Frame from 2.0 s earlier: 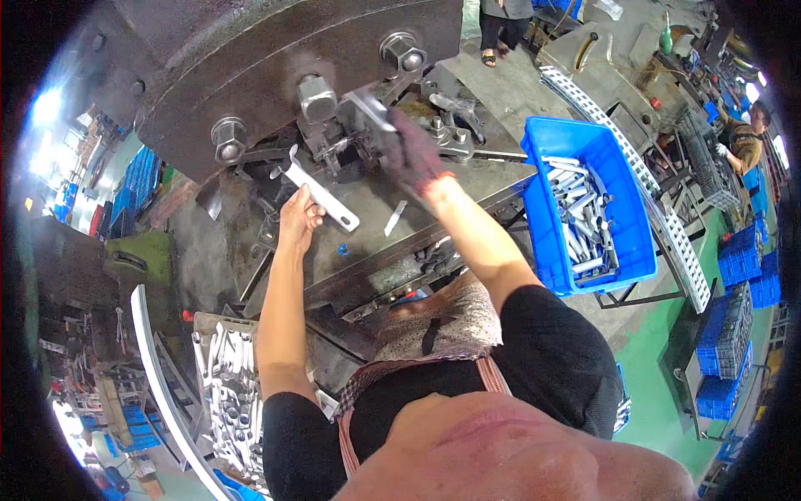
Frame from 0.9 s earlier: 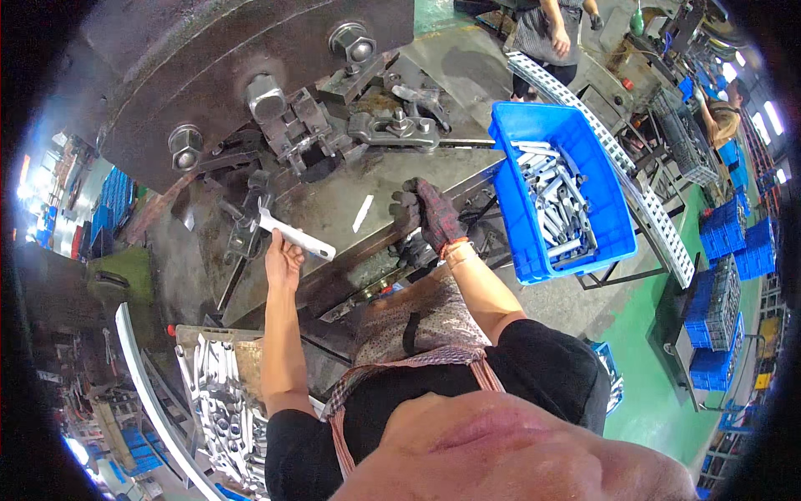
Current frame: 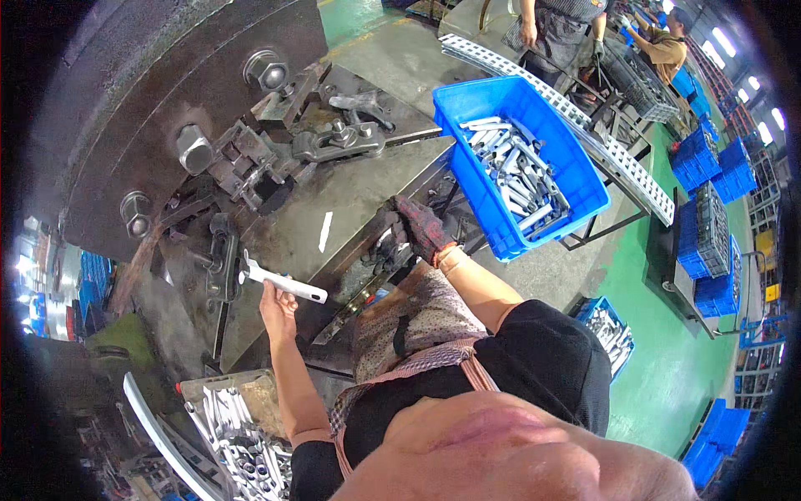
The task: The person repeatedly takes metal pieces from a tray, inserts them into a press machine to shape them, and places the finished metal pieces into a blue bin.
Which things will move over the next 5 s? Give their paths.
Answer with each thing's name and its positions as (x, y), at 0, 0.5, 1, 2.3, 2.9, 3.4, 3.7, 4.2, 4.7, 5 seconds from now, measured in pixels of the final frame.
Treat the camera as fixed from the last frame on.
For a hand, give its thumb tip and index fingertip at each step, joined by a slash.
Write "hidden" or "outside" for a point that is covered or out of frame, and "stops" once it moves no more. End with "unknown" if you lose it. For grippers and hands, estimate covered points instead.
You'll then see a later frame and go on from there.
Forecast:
silver metal handle with two tabs: (287, 283) (289, 288) (290, 289) (297, 295) (298, 291) (293, 291) (293, 292) (296, 284) (285, 290) (282, 282)
left hand: (263, 282)/(279, 279) (267, 287)/(282, 282) (268, 289)/(283, 285) (274, 291)/(293, 289) (275, 289)/(291, 286) (271, 289)/(287, 285) (272, 290)/(288, 285) (272, 283)/(286, 280) (263, 287)/(277, 282) (262, 279)/(276, 274)
right hand: (404, 201)/(392, 208) (398, 210)/(391, 212) (401, 209)/(390, 215) (398, 219)/(387, 219) (401, 219)/(396, 216) (479, 189)/(490, 182) (482, 198)/(490, 194) (485, 199)/(492, 199) (482, 197)/(486, 188) (368, 235)/(367, 223)

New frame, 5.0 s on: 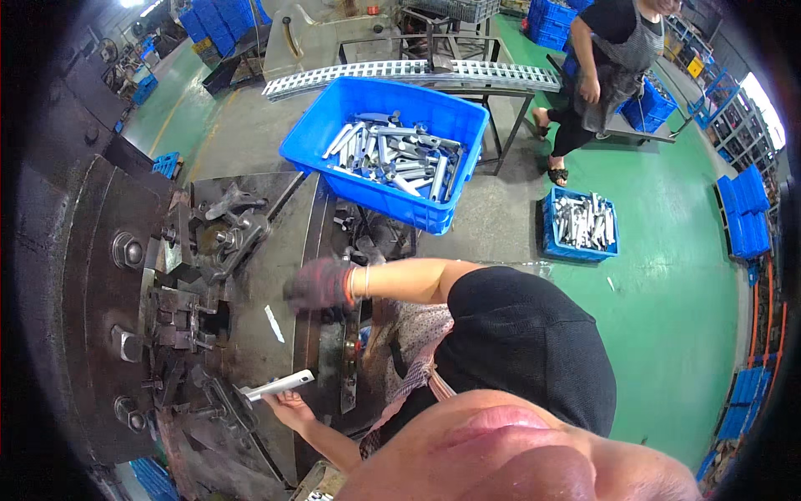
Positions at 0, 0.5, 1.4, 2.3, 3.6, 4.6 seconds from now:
silver metal handle with two tabs: (279, 386) (277, 377) (281, 373) (310, 367) (318, 372) (355, 354)
left hand: (262, 396)/(270, 384) (259, 384)/(271, 371) (263, 384)/(272, 375) (290, 375)/(302, 364) (300, 384)/(304, 366) (337, 366)/(349, 351)
right hand: (302, 304)/(296, 295) (330, 352)/(332, 345) (242, 354)/(244, 354) (353, 331)/(359, 344) (337, 327)/(338, 341) (359, 338)/(368, 349)

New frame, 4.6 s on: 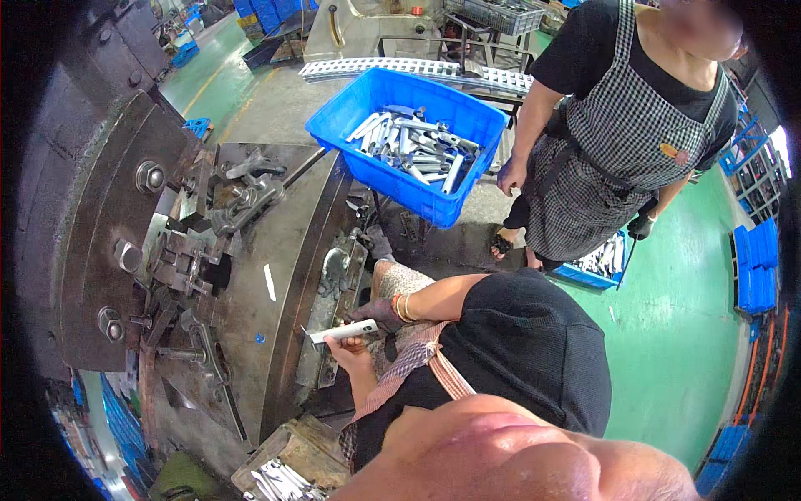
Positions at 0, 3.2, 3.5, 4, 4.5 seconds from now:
silver metal handle with two tabs: (343, 331) (220, 297) (221, 299) (227, 310) (233, 314)
left hand: (323, 339)/(338, 327) (205, 298)/(220, 298) (204, 297)/(218, 296) (209, 309)/(222, 307) (215, 314)/(226, 310)
right hand: (350, 315)/(356, 328) (325, 294)/(317, 296) (341, 286)/(330, 295) (339, 288)/(339, 297) (339, 289)/(340, 302)

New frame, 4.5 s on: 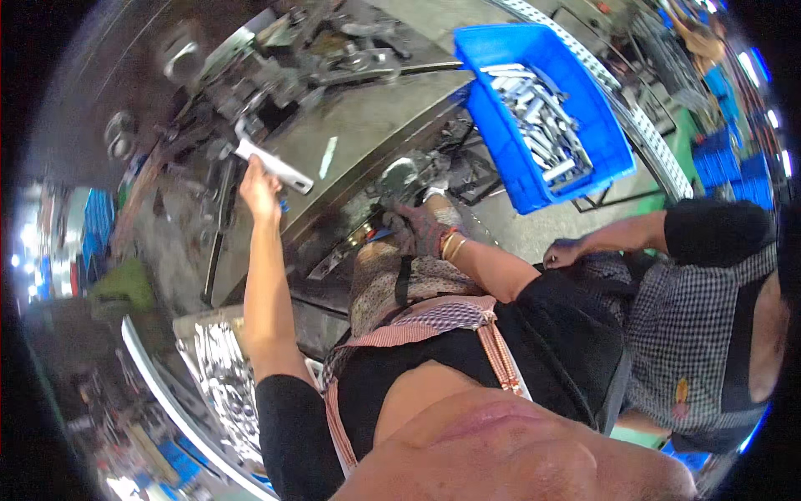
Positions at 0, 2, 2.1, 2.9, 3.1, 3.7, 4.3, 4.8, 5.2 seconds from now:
silver metal handle with two tabs: (274, 165) (268, 175) (269, 177) (272, 180) (276, 177) (268, 184) (280, 185) (290, 173) (286, 169)
left hand: (255, 156)/(269, 157) (246, 169)/(262, 164) (246, 171)/(262, 166) (250, 172)/(266, 170) (254, 170)/(268, 167) (245, 176)/(263, 174) (258, 176)/(273, 175) (280, 167)/(286, 165) (285, 165)/(289, 163)
right hand: (396, 203)/(389, 215) (393, 223)/(389, 239) (393, 223)/(389, 240) (390, 229)/(384, 244) (388, 230)/(384, 244) (385, 236)/(374, 244) (387, 235)/(381, 243) (390, 251)/(385, 245) (396, 245)/(390, 239)

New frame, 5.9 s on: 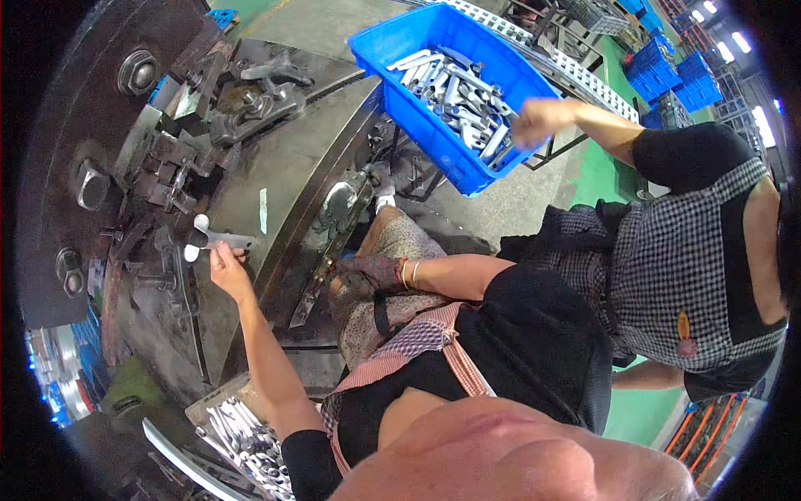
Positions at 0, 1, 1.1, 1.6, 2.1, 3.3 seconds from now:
silver metal handle with two tabs: (223, 240) (187, 189) (190, 175) (181, 170) hidden (180, 155)
left hand: (223, 242)/(229, 242) (164, 174)/(177, 179) (167, 167)/(181, 178) (165, 173)/(171, 178) (165, 169)/(175, 179) (185, 186)/(181, 186)
right hand: (347, 280)/(339, 278) (239, 205)/(238, 205) (218, 194)/(221, 190) (187, 188)/(187, 184) (185, 189)/(185, 181) (208, 183)/(209, 186)

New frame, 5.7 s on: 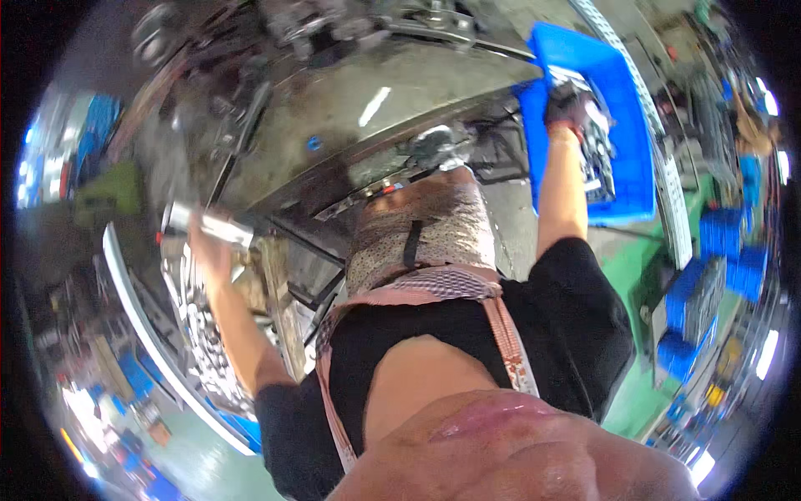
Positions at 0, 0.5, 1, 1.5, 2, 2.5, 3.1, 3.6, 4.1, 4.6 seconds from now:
silver metal handle with two tabs: (210, 225) (308, 43) (311, 30) (310, 12) (300, 45) (300, 45) (308, 54) (442, 1) hidden hidden
silver metal handle with two tabs: hidden (230, 286) (230, 286) (230, 286) (230, 286) (238, 288) (235, 166) (304, 47) (295, 46) (307, 19)
left hand: (198, 220)/(203, 210) (296, 15)/(300, 31) (304, 24)/(293, 42) (309, 30)/(298, 33) (239, 160)/(230, 156) (237, 291)/(232, 283) (223, 149)/(240, 152) (295, 11)/(306, 28) (288, 13)/(294, 37) (312, 18)/(309, 39)
right hand: (548, 77)/(545, 74) (337, 60)/(333, 67) (311, 66)/(315, 52) (323, 42)/(317, 40) (326, 74)/(327, 69) (333, 76)/(336, 72) (324, 64)/(321, 61) (441, 19)/(436, 19) (326, 57)/(321, 57) (316, 50)/(312, 48)

